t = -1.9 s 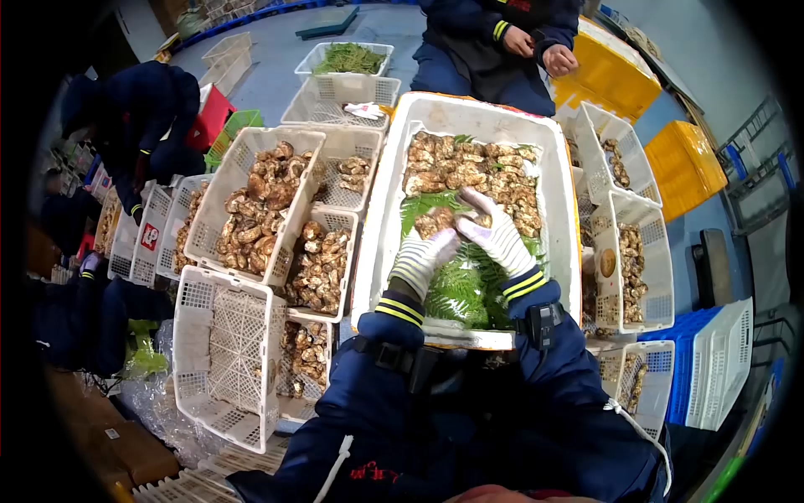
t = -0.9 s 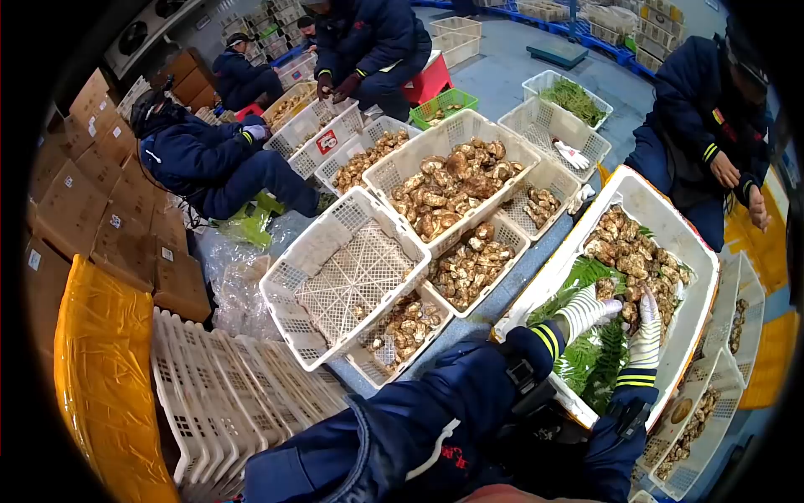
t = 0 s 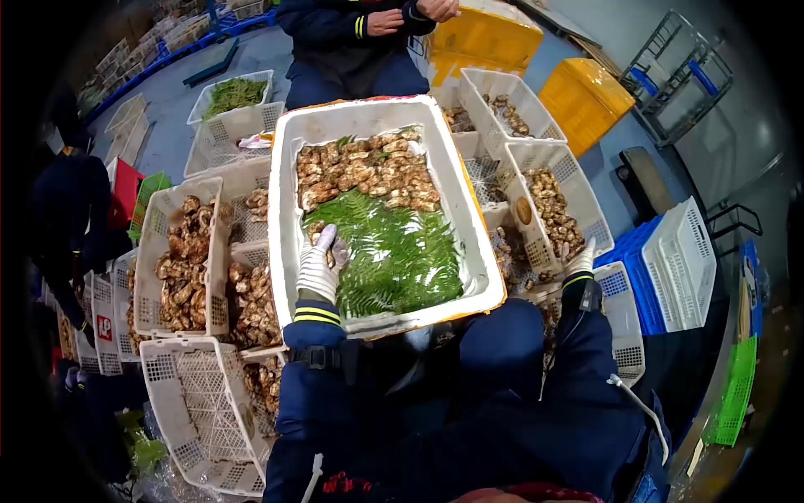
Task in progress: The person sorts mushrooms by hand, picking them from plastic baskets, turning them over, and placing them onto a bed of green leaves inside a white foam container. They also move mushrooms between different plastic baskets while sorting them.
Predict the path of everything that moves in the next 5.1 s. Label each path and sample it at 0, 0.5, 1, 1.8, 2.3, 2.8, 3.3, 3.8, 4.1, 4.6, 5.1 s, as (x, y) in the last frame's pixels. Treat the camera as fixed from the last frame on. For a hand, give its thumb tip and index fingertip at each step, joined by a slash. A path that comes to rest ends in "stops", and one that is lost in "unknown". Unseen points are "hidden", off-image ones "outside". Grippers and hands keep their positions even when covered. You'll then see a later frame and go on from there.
handful of brown mushrooms: (319, 238) (309, 240) (310, 237) (313, 235) (315, 234) (314, 234) (309, 234) (307, 236) (298, 230) (307, 226) (301, 230)
pair of brown and white mushrooms: hidden hidden (380, 188) (378, 192) (374, 193) (367, 181) (353, 210) (358, 208) (349, 211) (351, 218) (361, 215)
left hand: (332, 230)/(322, 228) (324, 227)/(315, 225) (321, 228)/(314, 224) (326, 226)/(316, 222) (329, 225)/(318, 221) (326, 225)/(314, 218) (318, 224)/(318, 217) (316, 225)/(312, 215) (313, 219)/(296, 208) (322, 222)/(312, 215) (310, 222)/(306, 217)
right hand: (593, 238)/(581, 237) (457, 166)/(456, 155) (390, 210)/(396, 180) (380, 203)/(385, 178) (378, 206)/(379, 180) (354, 188)/(362, 175) (384, 181)/(335, 198) (388, 180)/(342, 193) (361, 196)/(338, 198) (360, 201)/(336, 206) (386, 185)/(341, 199)

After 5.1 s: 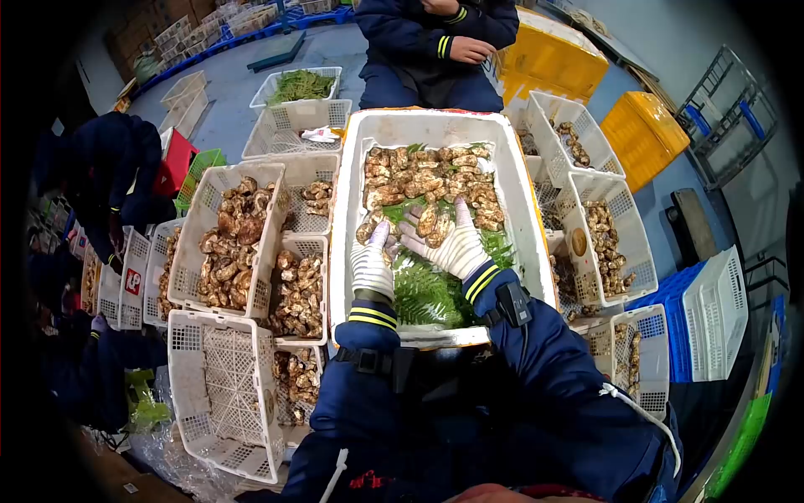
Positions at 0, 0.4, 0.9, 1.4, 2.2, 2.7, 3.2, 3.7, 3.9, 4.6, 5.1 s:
handful of brown mushrooms: (372, 230) (372, 231) (375, 233) (415, 239) (409, 250) (399, 246) (399, 248) (400, 249) (403, 244) (421, 254) (419, 249)
pair of brown and white mushrooms: (433, 224) (429, 227) (581, 222) hidden hidden hidden hidden hidden hidden hidden hidden
thick-stemmed brown mushroom: hidden hidden (490, 206) (490, 206) (490, 206) (490, 206) (490, 206) (481, 196) (479, 202) (418, 212) (430, 210)
slender brown mushroom: hidden hidden hidden hidden (494, 223) hidden hidden hidden (482, 208) (444, 232) (431, 243)
left hand: (383, 223)/(378, 217) (384, 223)/(378, 220) (390, 227)/(385, 226) (411, 230)/(414, 224) (383, 222)/(421, 228) (365, 226)/(402, 220) (368, 227)/(398, 222) (370, 226)/(398, 222) (381, 219)/(399, 217) (416, 227)/(442, 219) (423, 232)/(431, 216)
right hand: (462, 198)/(416, 205) (463, 197)/(416, 205) (607, 214)/(585, 206) (512, 223)/(499, 219) (587, 211)/(573, 205) (480, 221)/(475, 208) (474, 216)/(478, 213) (481, 215)/(482, 213) (483, 213)/(486, 196) (437, 243)/(454, 202) (446, 227)/(457, 198)

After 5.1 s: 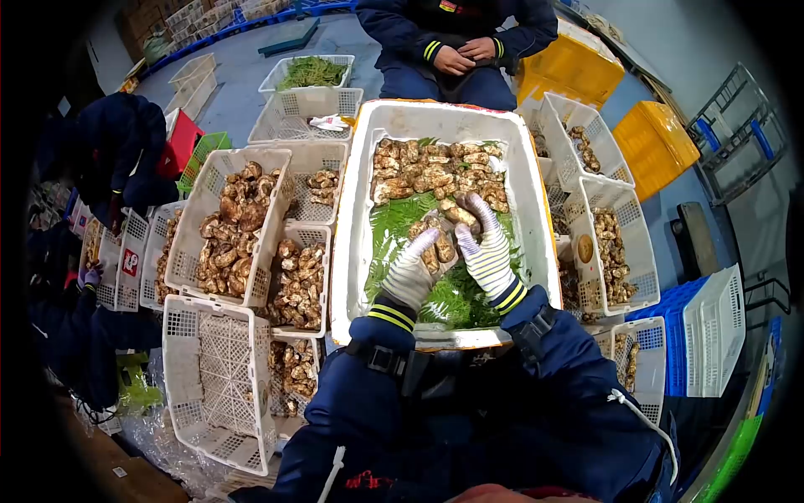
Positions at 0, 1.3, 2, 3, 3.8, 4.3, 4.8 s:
handful of brown mushrooms: (428, 248) (412, 241) (425, 236) (426, 233) (428, 236) stops
thick-stemmed brown mushroom: (459, 214) (477, 206) (459, 214) (452, 211) (462, 214) (452, 220) (464, 220)
slender brown mushroom: (442, 243) (429, 234) (440, 229) (439, 227) (440, 227) (440, 236) (443, 236)
left hand: (434, 231)/(443, 214) (378, 215)/(428, 205) (383, 218)/(434, 209) (379, 218)/(422, 204) (383, 214)/(433, 203) (390, 214)/(436, 205) (392, 215)/(440, 209)
right hand: (459, 227)/(471, 197) (487, 207)/(466, 208) (453, 227)/(461, 206) (459, 224)/(455, 209) (476, 218)/(462, 199) (439, 247)/(454, 204) (438, 248)/(457, 198)

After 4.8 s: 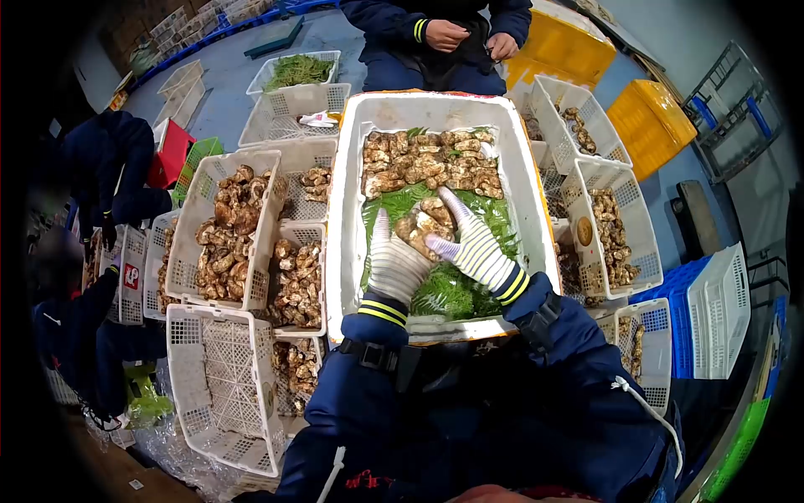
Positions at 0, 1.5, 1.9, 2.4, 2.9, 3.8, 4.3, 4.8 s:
handful of brown mushrooms: (417, 233) (428, 231) (437, 229) hidden hidden hidden hidden hidden
mottled brown and white mushroom: hidden hidden hidden (495, 189) (487, 182) (439, 210) (420, 214) (350, 207)
left hand: (379, 210)/(428, 200) (393, 211)/(429, 206) (400, 211)/(438, 203) (386, 218)/(396, 215) (391, 217)/(402, 215) (405, 216)/(409, 214) (404, 215)/(403, 206) (333, 212)/(328, 201)
right hand: (428, 241)/(444, 188) (582, 186)/(572, 180) (440, 256)/(446, 229) (650, 292)/(643, 286) (493, 184)/(492, 168) (445, 206)/(447, 188) (437, 210)/(432, 188) (434, 204)/(427, 196)

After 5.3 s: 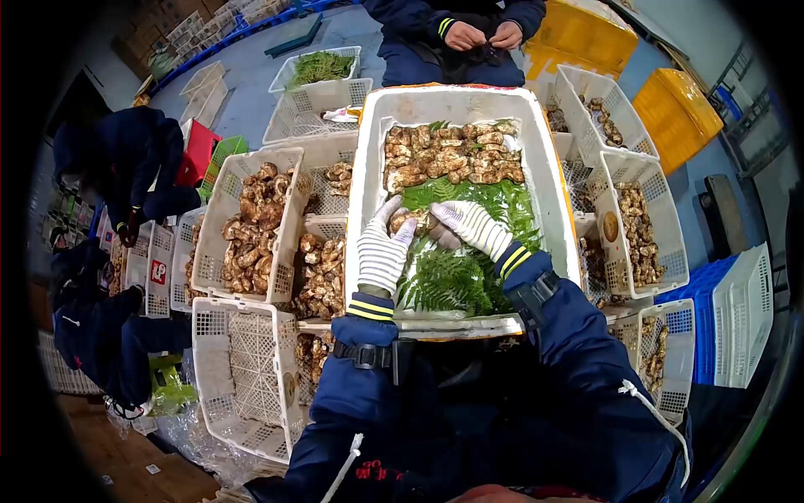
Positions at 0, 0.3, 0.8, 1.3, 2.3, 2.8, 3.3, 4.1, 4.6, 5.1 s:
mottled brown and white mushroom: (412, 221) (413, 222) (395, 219) (403, 220) (377, 228) hidden hidden hidden hidden hidden
left hand: (414, 220)/(400, 201) (414, 221)/(400, 199) (397, 216)/(385, 199) (394, 215)/(392, 200) (360, 211)/(373, 207) (301, 240)/(277, 240) (445, 236)/(441, 206) (439, 227)/(431, 208) (437, 232)/(426, 236) (443, 230)/(434, 233)
right hand: (434, 208)/(431, 219) (436, 207)/(433, 220) (452, 194)/(447, 207) (459, 187)/(437, 203) (445, 205)/(434, 228) (460, 187)/(435, 208) (448, 207)/(434, 212) (445, 212)/(435, 197) (439, 220)/(429, 202) (456, 202)/(447, 187)

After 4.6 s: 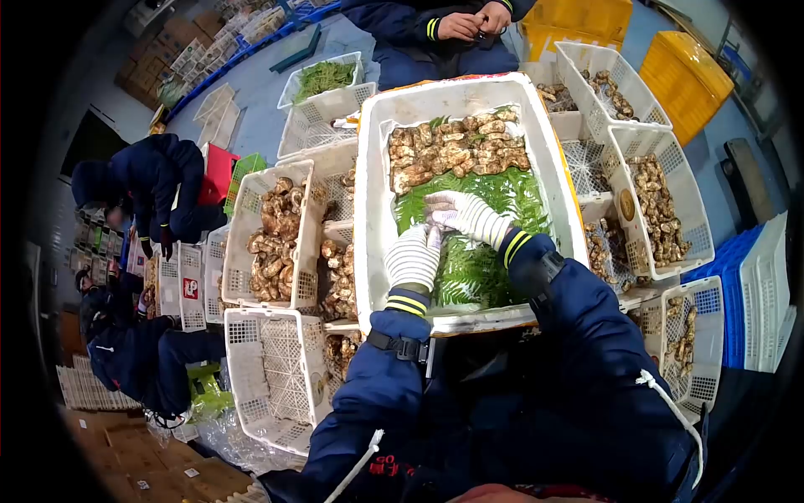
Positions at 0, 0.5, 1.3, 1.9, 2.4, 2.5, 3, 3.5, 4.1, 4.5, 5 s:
large broad-capped mushroom: hidden hidden hidden (396, 173) (396, 173) (396, 173) (396, 173) (398, 170) (354, 162) (249, 218) (224, 247)
left hand: (434, 229)/(426, 234) (436, 227)/(430, 231) (452, 274)/(449, 257) (401, 216)/(382, 211) (409, 222)/(399, 213) (408, 222)/(400, 213) (408, 224)/(400, 215) (407, 223)/(401, 214) (403, 222)/(397, 213) (354, 220)/(359, 210) (329, 226)/(345, 221)
right hand: (435, 217)/(425, 201) (448, 198)/(441, 185) (344, 235)/(342, 226) (452, 182)/(452, 168) (418, 184)/(418, 167) (417, 186)/(418, 167) (415, 189)/(421, 176) (422, 187)/(420, 173) (407, 171)/(399, 174) (358, 201)/(350, 208) (340, 223)/(338, 222)

